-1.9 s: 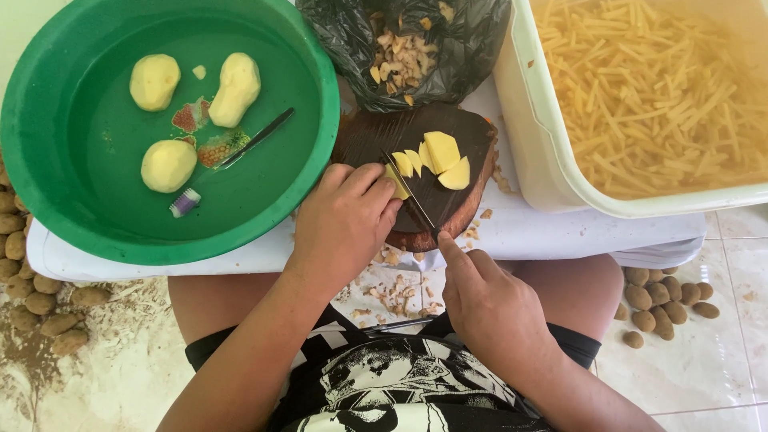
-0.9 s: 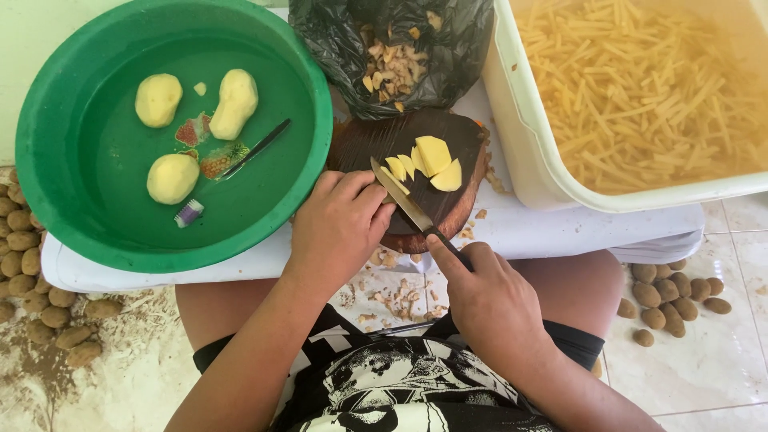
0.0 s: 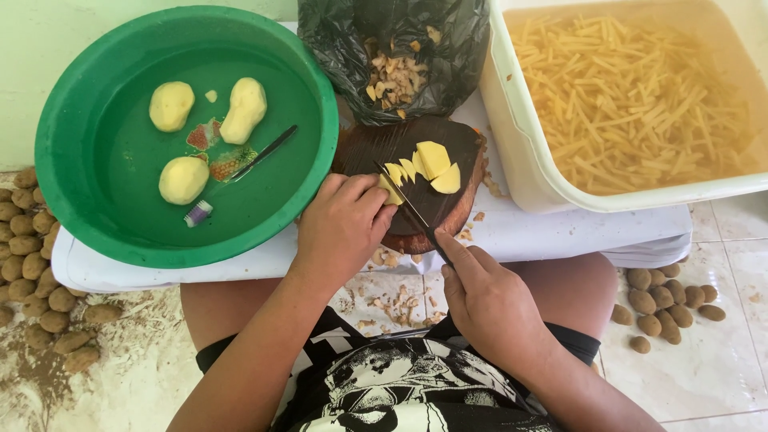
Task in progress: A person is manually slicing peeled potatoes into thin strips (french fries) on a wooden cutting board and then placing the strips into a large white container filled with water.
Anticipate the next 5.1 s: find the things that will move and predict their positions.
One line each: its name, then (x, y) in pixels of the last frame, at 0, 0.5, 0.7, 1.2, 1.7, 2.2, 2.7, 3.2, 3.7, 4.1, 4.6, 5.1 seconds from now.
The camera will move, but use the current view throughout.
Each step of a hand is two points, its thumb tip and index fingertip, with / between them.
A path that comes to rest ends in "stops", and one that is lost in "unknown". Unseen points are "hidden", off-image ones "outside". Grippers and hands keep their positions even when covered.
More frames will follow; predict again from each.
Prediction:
black-handled kitchen knife: (420, 221) (418, 222) (419, 225) (422, 220) (420, 225) (421, 225) (426, 218) (435, 215) (445, 222) (423, 226) stops
left hand: (387, 208)/(383, 197) (386, 210)/(384, 197) (385, 209)/(384, 197) (386, 208)/(381, 198) (384, 210)/(382, 194) (385, 211)/(383, 194) (384, 209)/(381, 197) (389, 207)/(406, 172) (386, 208)/(381, 163) (383, 210)/(388, 199) stops
right hand: (451, 277)/(444, 234) (451, 280)/(440, 235) (452, 277)/(438, 236) (457, 270)/(442, 231) (450, 281)/(446, 238) (451, 280)/(446, 238) (463, 273)/(448, 235) (474, 269)/(450, 234) (469, 276)/(469, 234) (456, 279)/(447, 239) stops

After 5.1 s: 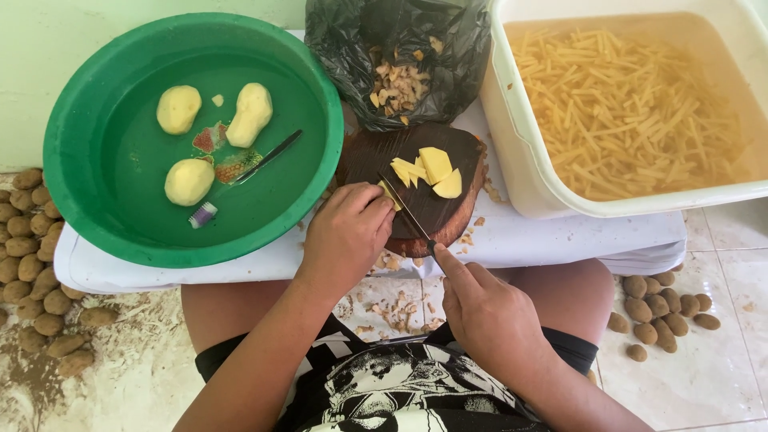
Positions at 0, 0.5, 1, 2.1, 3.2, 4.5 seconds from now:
black-handled kitchen knife: (422, 233) (417, 235) (439, 209) (429, 225) (450, 179) (414, 229)
left hand: (386, 214)/(389, 203) (383, 212)/(389, 198) (382, 213)/(382, 185) (383, 212)/(387, 198) (388, 206)/(390, 199) (384, 223)/(388, 212)
right hand: (454, 286)/(446, 245) (451, 284)/(435, 244) (472, 265)/(459, 229) (454, 269)/(449, 232) (473, 226)/(473, 191) (450, 278)/(435, 242)

